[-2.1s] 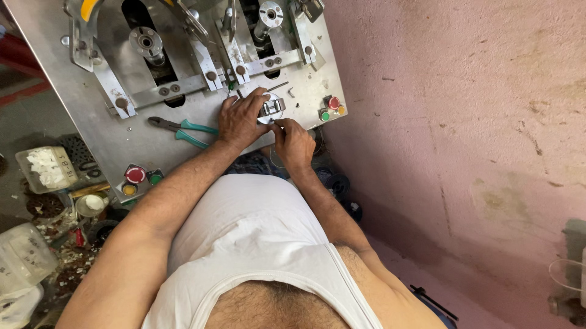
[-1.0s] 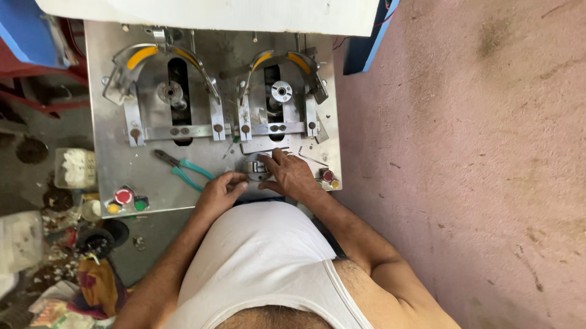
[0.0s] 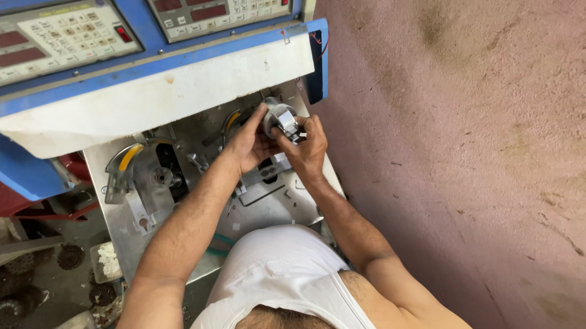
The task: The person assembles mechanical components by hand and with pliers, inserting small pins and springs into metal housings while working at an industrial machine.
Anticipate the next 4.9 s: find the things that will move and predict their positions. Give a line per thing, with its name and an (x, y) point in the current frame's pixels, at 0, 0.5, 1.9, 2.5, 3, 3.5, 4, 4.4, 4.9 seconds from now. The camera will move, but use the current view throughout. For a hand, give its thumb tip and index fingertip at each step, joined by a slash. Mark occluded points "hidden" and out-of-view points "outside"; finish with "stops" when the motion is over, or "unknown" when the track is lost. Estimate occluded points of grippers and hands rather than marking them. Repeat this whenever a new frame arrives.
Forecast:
round steel fixture: (282, 122) (253, 98) hidden hidden hidden hidden hidden (251, 86) (251, 86)
small bent metal pin: (287, 193) (287, 193) (287, 193) (287, 193) (287, 193) (287, 193) (287, 193) (295, 185) (270, 127)
left hand: (260, 106)/(280, 119) (234, 79)/(237, 87) (228, 61)/(223, 66) (229, 61)/(223, 65) (240, 74)/(231, 74) (284, 177)/(284, 171) (290, 203)/(288, 196) (289, 199)/(287, 193) (268, 127)/(268, 119)
right hand: (275, 132)/(292, 124) (249, 105)/(263, 89) (245, 106)/(249, 116) (247, 109)/(248, 113) (257, 123)/(261, 116) (317, 184)/(315, 180) (302, 190)/(308, 185) (298, 189)/(299, 184) (276, 133)/(274, 126)

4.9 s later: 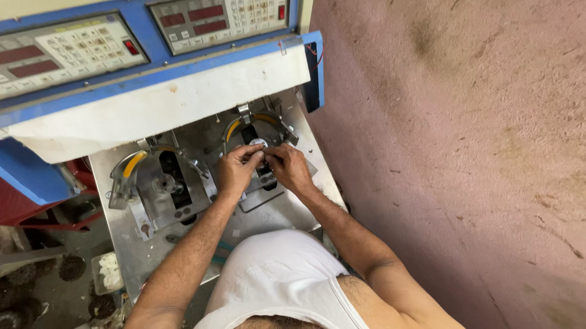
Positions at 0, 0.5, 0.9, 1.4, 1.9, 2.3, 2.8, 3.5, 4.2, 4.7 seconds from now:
left hand: (261, 154)/(262, 146) (245, 100)/(235, 90) (239, 92)/(230, 83) (236, 91)/(227, 82) (236, 90)/(227, 81) (241, 88)/(232, 79) (240, 87)/(231, 78) (229, 88)/(218, 78) (227, 81)/(217, 72) (227, 79)/(217, 71)
right hand: (269, 159)/(267, 152) (258, 91)/(253, 91) (271, 92)/(262, 93) (241, 86)/(246, 77) (243, 83)/(244, 74) (235, 82)/(230, 78) (237, 85)/(235, 80) (242, 81)/(248, 73) (239, 89)/(244, 81) (240, 88)/(243, 81)

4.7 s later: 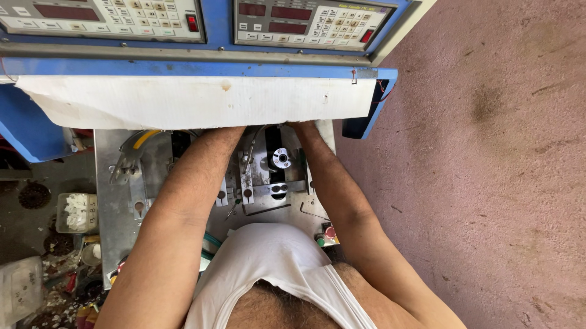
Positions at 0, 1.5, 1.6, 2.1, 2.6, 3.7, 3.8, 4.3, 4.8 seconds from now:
thin hex key: (311, 213) (311, 213) (311, 213) (313, 213) (317, 121) hidden hidden hidden hidden
left hand: (268, 83)/(259, 68) (279, 83)/(270, 73) (282, 88)/(273, 80) (295, 115)/(277, 92) (289, 105)/(280, 82) (297, 107)/(278, 77) (297, 110)/(280, 81) (298, 106)/(282, 79) (297, 105)/(282, 79)
right hand: (276, 91)/(282, 84) (286, 129)/(287, 122) (293, 162)/(293, 158) (303, 221)/(306, 217) (319, 119)/(320, 111) unknown

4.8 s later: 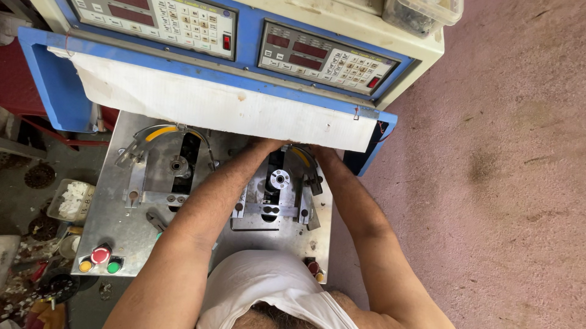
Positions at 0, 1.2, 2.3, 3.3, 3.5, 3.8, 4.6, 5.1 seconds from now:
thin hex key: hidden hidden hidden (271, 245) (257, 251) stops
left hand: (302, 135)/(293, 109) (295, 113)/(285, 99) (300, 115)/(289, 103) (177, 315)/(178, 301) outside outside outside outside

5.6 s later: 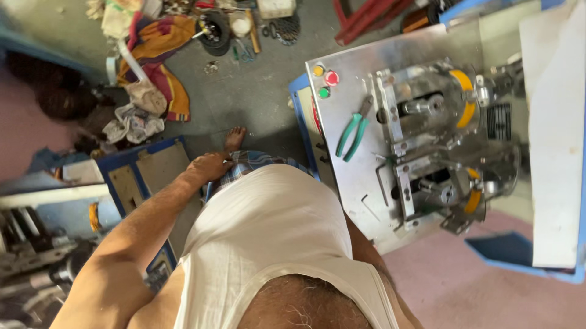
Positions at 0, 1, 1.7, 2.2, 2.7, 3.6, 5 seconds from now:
small copper wire coil: (94, 216) (126, 155) (127, 144) (330, 144) (345, 153) (390, 182) (373, 279)
left hand: (232, 164)/(229, 161) (153, 156)/(129, 134) (134, 158)/(127, 155) (351, 158)/(350, 141) (369, 173)/(366, 163) (415, 207)/(417, 200) (387, 301)/(385, 297)
right hand: (295, 187)/(297, 185) (299, 152)/(301, 146) (295, 152)/(294, 142) (353, 163)/(356, 151) (370, 163)/(372, 161) (422, 208)/(423, 206) (394, 323)/(393, 320)

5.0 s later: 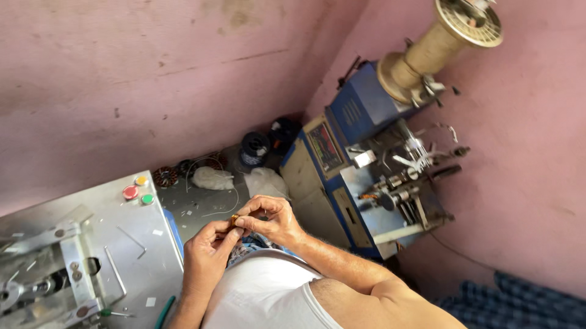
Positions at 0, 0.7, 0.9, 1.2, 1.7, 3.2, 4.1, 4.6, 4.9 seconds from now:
small copper wire coil: (234, 220) (269, 172) (267, 168) (258, 160) (249, 161) (159, 203) (156, 219) (173, 219) (195, 218)
left hand: (238, 230)/(236, 225) (268, 182)/(267, 173) (265, 178)/(267, 172) (259, 170)/(257, 164) (251, 173)/(250, 164) (167, 214)/(163, 207) (174, 217)/(180, 212) (188, 218)/(194, 216) (204, 218)/(202, 223)
right hand: (242, 221)/(241, 218) (279, 166)/(279, 165) (278, 162)/(278, 162) (272, 163)/(270, 158) (262, 163)/(263, 162) (168, 198)/(163, 194) (177, 199)/(181, 201) (194, 207)/(195, 205) (219, 171)/(222, 173)

